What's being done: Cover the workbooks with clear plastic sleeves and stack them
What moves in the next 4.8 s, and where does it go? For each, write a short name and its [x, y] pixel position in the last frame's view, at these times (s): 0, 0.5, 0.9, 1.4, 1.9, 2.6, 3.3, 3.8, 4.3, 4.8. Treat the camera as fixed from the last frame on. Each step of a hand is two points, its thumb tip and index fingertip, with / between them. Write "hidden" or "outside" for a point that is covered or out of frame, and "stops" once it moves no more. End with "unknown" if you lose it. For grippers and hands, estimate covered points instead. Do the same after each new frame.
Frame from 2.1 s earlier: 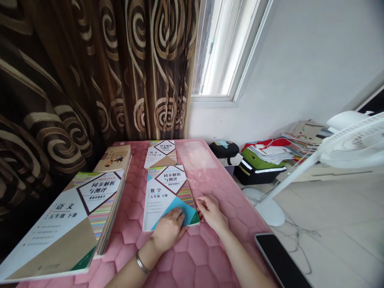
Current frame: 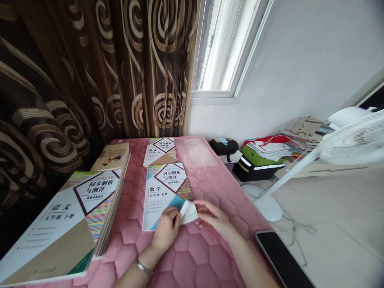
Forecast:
left hand: [180, 213]/[183, 219] [184, 218]/[186, 219] [182, 215]/[184, 220] [182, 215]/[184, 220] [182, 215]/[185, 220] [182, 215]/[185, 220] [186, 225]/[190, 221] [159, 240]/[164, 220] [150, 224]/[159, 214] [146, 218]/[147, 214]
right hand: [197, 214]/[193, 203] [195, 209]/[192, 203] [195, 209]/[194, 206] [193, 209]/[192, 210] [193, 212]/[193, 213] [197, 223]/[197, 225] [205, 225]/[202, 222] [203, 234]/[195, 220] [151, 207]/[154, 192] [179, 205]/[185, 193]

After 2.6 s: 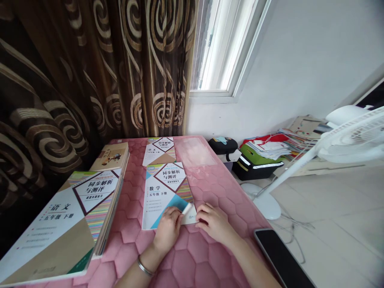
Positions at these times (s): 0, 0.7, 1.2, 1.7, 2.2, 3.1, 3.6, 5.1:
blue and white math workbook: [167, 195] [168, 194] [168, 194] [168, 193] [167, 195] [168, 189] [167, 199] [56, 233]
left hand: [182, 214]/[184, 219] [185, 224]/[189, 219] [159, 239]/[164, 219] [150, 223]/[158, 213] [146, 218]/[146, 213] [147, 200]/[146, 203] [139, 202]/[140, 201] [20, 243]/[23, 226]
right hand: [197, 221]/[196, 224] [204, 223]/[201, 220] [202, 232]/[194, 219] [151, 206]/[153, 191] [178, 204]/[184, 192] [191, 189]/[186, 192] [193, 190]/[188, 197] [99, 235]/[103, 216]

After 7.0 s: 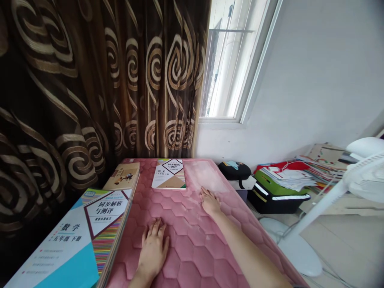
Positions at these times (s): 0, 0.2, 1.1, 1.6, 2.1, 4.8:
clear plastic sleeve: [205, 176] [210, 177] [198, 236] [196, 238] [178, 238] [168, 231]
left hand: [163, 237]/[166, 224] [163, 237]/[166, 225] [156, 233]/[161, 227] [185, 251]/[191, 250] [140, 250]/[138, 244] [184, 253]/[184, 230]
right hand: [203, 196]/[200, 190] [212, 195]/[204, 188] [214, 264]/[208, 258] [218, 256]/[212, 249] [210, 227]/[212, 220] [185, 173]/[185, 174]

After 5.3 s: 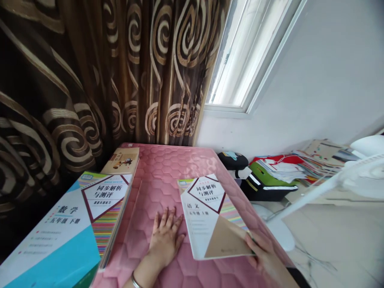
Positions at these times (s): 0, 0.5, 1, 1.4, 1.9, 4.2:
tan and white Chinese workbook: [215, 216] [215, 223] [215, 221] [219, 224] stops
left hand: [182, 234]/[182, 216] [184, 232]/[182, 214] [195, 259]/[185, 219] [195, 263]/[189, 222] [194, 262]/[189, 221] [199, 258]/[190, 224]
right hand: [242, 233]/[237, 231] [229, 211]/[229, 219] [234, 211]/[231, 216] [235, 212]/[236, 219] [236, 212]/[238, 222] [228, 212]/[240, 221]

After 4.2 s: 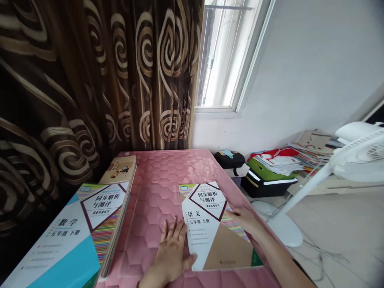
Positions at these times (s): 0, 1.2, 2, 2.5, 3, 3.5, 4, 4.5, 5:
tan and white Chinese workbook: [214, 224] hidden hidden [182, 251] [180, 254] [183, 258] [181, 257] [181, 259] [181, 255]
clear plastic sleeve: [165, 220] [170, 192] [172, 198] stops
left hand: [198, 258]/[188, 226] [157, 172]/[159, 171] [172, 198]/[175, 189] [182, 232]/[175, 213] [165, 223]/[159, 208] [159, 287]/[168, 248] outside/[158, 262] outside/[157, 262] [150, 259]/[148, 263]

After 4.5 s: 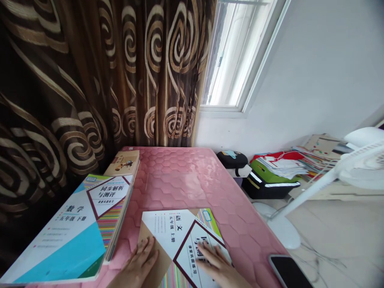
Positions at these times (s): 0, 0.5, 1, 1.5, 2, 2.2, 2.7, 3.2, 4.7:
tan and white Chinese workbook: [181, 250] [182, 246] [179, 233] [178, 232] [181, 232] [182, 232] [180, 235] [181, 237] [182, 238]
clear plastic sleeve: [175, 192] [175, 192] [175, 192] [175, 192] [174, 183] [173, 183] [169, 186] [170, 188] [174, 188]
left hand: outside/[158, 251] [152, 247]/[150, 251] [148, 194]/[147, 199] [148, 199]/[147, 195] [148, 193]/[148, 189] [145, 196]/[146, 192] [145, 201]/[147, 201] [146, 202]/[146, 201] [151, 206]/[158, 202]
right hand: [207, 287]/[193, 262] [205, 258]/[202, 265] [187, 192]/[186, 186] [161, 206]/[160, 197] [163, 209]/[160, 201] [160, 213]/[154, 203] [151, 222]/[151, 207] [148, 223]/[151, 209] [153, 221]/[156, 210]

